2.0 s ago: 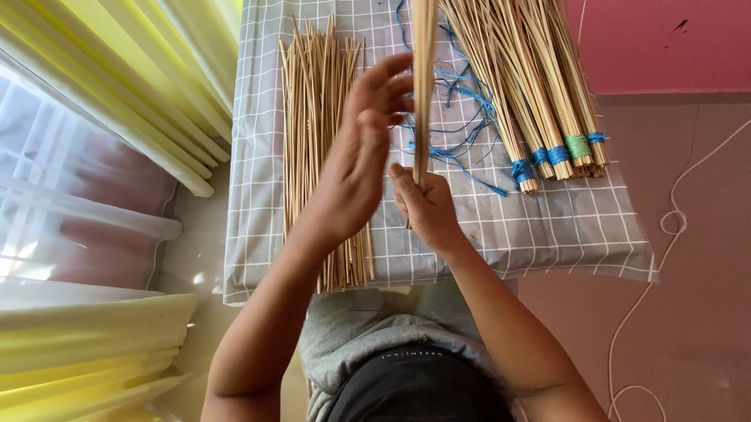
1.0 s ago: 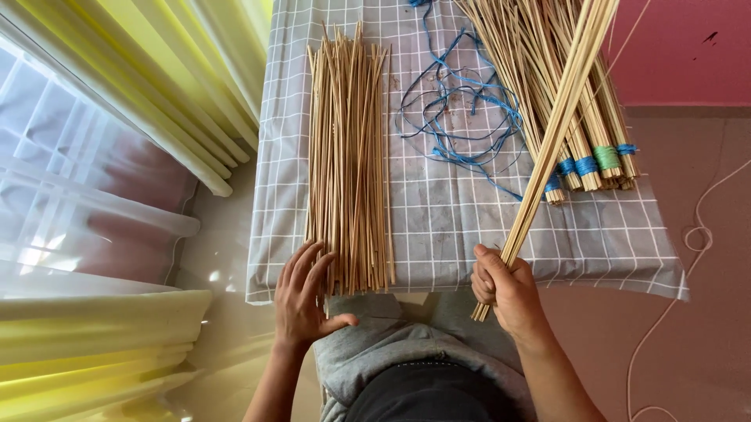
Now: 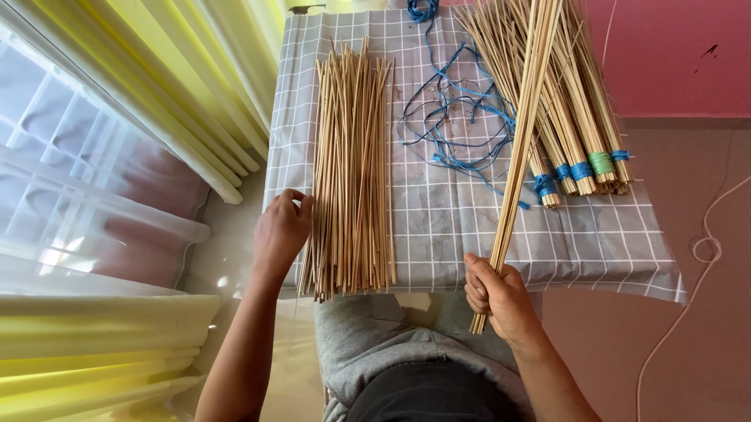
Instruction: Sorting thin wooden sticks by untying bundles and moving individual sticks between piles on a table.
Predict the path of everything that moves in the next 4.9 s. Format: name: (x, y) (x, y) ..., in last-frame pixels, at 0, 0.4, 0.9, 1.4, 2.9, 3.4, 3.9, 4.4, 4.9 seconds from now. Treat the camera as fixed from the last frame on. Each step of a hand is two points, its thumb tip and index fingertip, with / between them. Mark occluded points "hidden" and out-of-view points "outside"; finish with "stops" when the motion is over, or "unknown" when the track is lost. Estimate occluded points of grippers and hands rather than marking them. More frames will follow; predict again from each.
untied bunch of thin wooden sticks: (518, 158) (519, 161) (516, 164) (499, 161) (481, 169) (480, 169) (439, 169) (483, 173) (473, 172)
thin wooden stick: hidden (310, 182) (310, 171) (287, 182) (448, 168) (460, 168) hidden hidden hidden
thin wooden stick: hidden hidden hidden hidden hidden (311, 182) (414, 175) (454, 180) (443, 174)
left hand: (309, 199)/(302, 205) (312, 197)/(305, 204) (307, 195)/(302, 201) (287, 221)/(287, 225) (311, 224)/(304, 228) (310, 219)/(313, 223) (411, 246)/(414, 247) (317, 220)/(308, 228) (302, 219)/(303, 224)
right hand: (472, 256)/(488, 295) (478, 264)/(492, 296) (476, 258)/(492, 298) (462, 255)/(476, 294) (456, 244)/(446, 272) (454, 242)/(441, 266) (415, 250)/(414, 273) (452, 251)/(443, 276) (452, 247)/(439, 269)

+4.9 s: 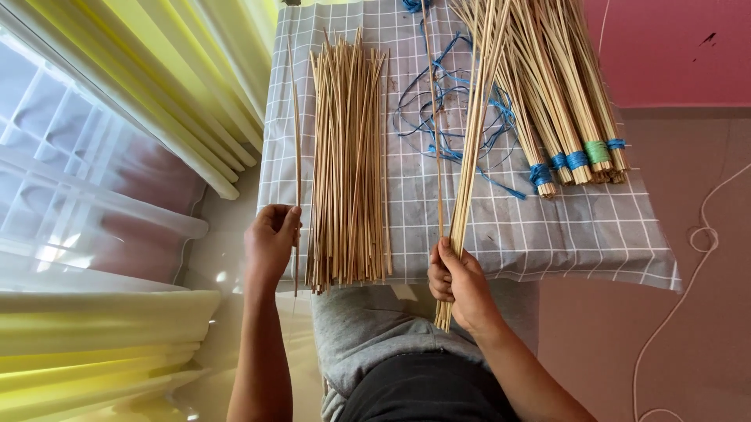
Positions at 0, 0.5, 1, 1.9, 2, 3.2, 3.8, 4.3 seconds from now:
untied bunch of thin wooden sticks: (469, 162) (422, 160) (425, 159) (441, 163) (442, 164) (453, 167) stops
thin wooden stick: (297, 164) (389, 160) (387, 165) (399, 158) (402, 160) hidden hidden hidden
thin wooden stick: hidden hidden hidden hidden hidden (414, 162) (436, 161) hidden
left hand: (295, 212)/(297, 216) (396, 226)/(396, 227) (402, 228)/(399, 229) (331, 205)/(323, 213) (328, 205)/(323, 213) (419, 238)/(412, 239) (332, 210)/(324, 215) (321, 216)/(317, 222)
right hand: (447, 239)/(435, 261) (393, 255)/(397, 256) (407, 246)/(403, 260) (424, 246)/(410, 254) (426, 247)/(412, 255) (422, 248)/(409, 258) (442, 246)/(424, 266) (442, 247)/(424, 267)

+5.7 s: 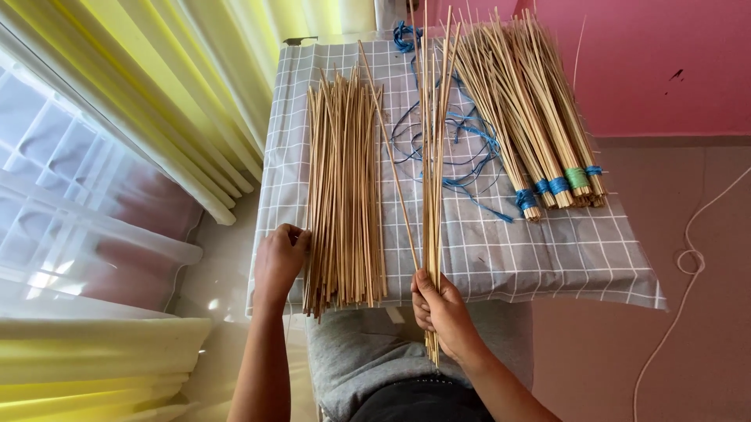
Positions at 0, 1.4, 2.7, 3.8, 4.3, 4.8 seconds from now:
untied bunch of thin wooden sticks: (432, 188) (434, 186) (410, 181) (438, 189) (444, 187) (402, 182)
thin wooden stick: hidden hidden (394, 212) (412, 184) (425, 184) hidden
thin wooden stick: hidden hidden hidden (303, 193) (338, 200) (382, 209)
left hand: (306, 234)/(298, 239) (316, 241)/(311, 246) (382, 283)/(381, 281) (299, 209)/(293, 214) (294, 200)/(293, 205) (346, 226)/(350, 231)
right hand: (422, 275)/(413, 293) (422, 280)/(413, 289) (391, 269)/(382, 267) (422, 265)/(416, 279) (427, 261)/(416, 273) (405, 275)/(402, 286)

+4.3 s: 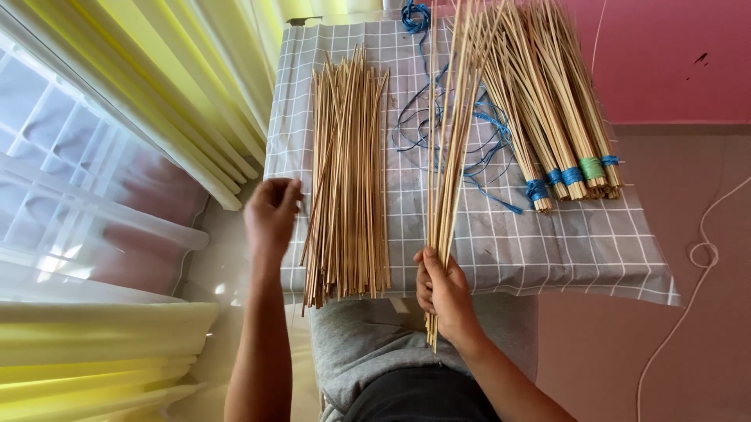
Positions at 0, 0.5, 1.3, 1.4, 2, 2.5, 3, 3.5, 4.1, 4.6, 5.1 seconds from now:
untied bunch of thin wooden sticks: (451, 173) (407, 167) (450, 171) (458, 171) (404, 170) (446, 173) (461, 174) (454, 167) (460, 153) (438, 115) (442, 127)
thin wooden stick: (341, 184) (386, 194) (401, 183) (413, 177) hidden hidden hidden hidden hidden hidden hidden
thin wooden stick: hidden hidden (286, 201) (266, 184) (388, 199) hidden hidden hidden hidden hidden hidden
thin wooden stick: hidden hidden hidden hidden (321, 170) (321, 174) (298, 186) (434, 190) (439, 211) hidden hidden
left hand: (296, 184)/(295, 189) (349, 211)/(352, 217) (280, 188)/(280, 193) (260, 178)/(260, 182) (363, 222)/(360, 217) (306, 238)/(297, 242) (271, 263)/(260, 274) (349, 294)/(342, 292) (400, 252)/(400, 256) (488, 137)/(465, 167) (475, 170)/(454, 188)
right hand: (431, 249)/(419, 260) (408, 262)/(405, 274) (427, 259)/(422, 264) (433, 255)/(422, 260) (402, 271)/(393, 278) (425, 261)/(416, 265) (434, 256)/(422, 265) (425, 246)/(403, 243) (433, 241)/(424, 255) (402, 223)/(405, 235) (400, 227)/(406, 237)

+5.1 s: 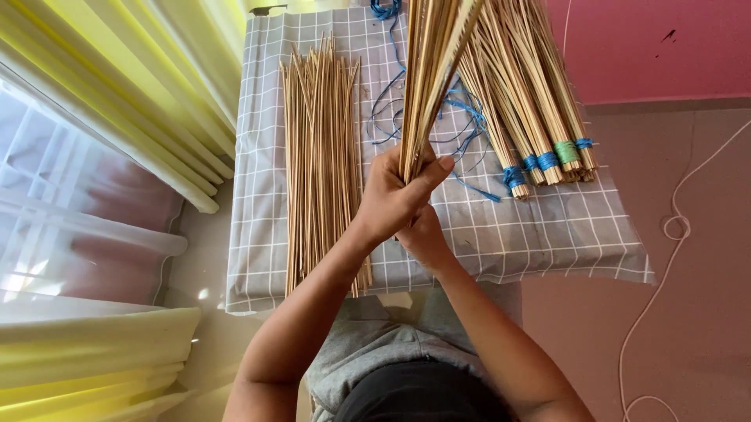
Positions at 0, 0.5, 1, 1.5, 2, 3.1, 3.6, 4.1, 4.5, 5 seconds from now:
untied bunch of thin wooden sticks: (418, 117) (419, 130) (392, 129) (355, 143) (421, 167) (437, 152) (409, 163) (424, 168) (497, 153) (622, 199)
thin wooden stick: hidden hidden hidden hidden hidden (367, 168) (387, 176) (375, 160) (453, 161) (454, 158)
left hand: (452, 160)/(432, 180) (455, 182)/(444, 202) (431, 164)/(412, 214) (400, 185)/(391, 217) (312, 205)/(299, 211) (387, 257)/(387, 256) (399, 260)/(397, 261) (401, 265)/(398, 267) (410, 264)/(437, 275) (471, 308)/(502, 345)
right hand: (382, 222)/(390, 231) (385, 228)/(394, 237) (389, 235)/(401, 242) (386, 280)/(405, 306) (417, 288)/(440, 313) (413, 256)/(395, 275) (406, 276)/(402, 301) (406, 278)/(400, 303) (447, 251)/(459, 287) (591, 249)/(574, 301)

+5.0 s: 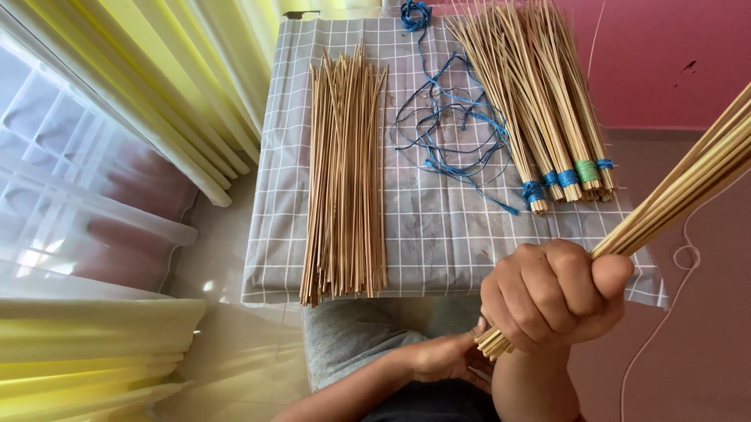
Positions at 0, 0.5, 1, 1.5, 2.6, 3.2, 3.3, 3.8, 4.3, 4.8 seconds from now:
untied bunch of thin wooden sticks: (651, 217) (517, 172) (483, 200) (427, 224) (434, 217) stops
thin wooden stick: (478, 168) (478, 166) (442, 189) (396, 218) (406, 210) stops
thin wooden stick: hidden hidden hidden hidden hidden hidden hidden hidden (305, 189) (290, 159)
left hand: (481, 319)/(509, 359) (355, 235)/(355, 225) (295, 205)/(291, 208) (306, 215)/(300, 216) (333, 292)/(335, 252) (300, 258)/(306, 233) (291, 231)/(274, 212) (307, 210)/(302, 215) (301, 209)/(298, 211) (288, 194)/(286, 192)
right hand: (619, 264)/(597, 314) (474, 265)/(487, 296) (463, 303)/(472, 334) (433, 316)/(446, 343) (437, 308)/(448, 339) stops

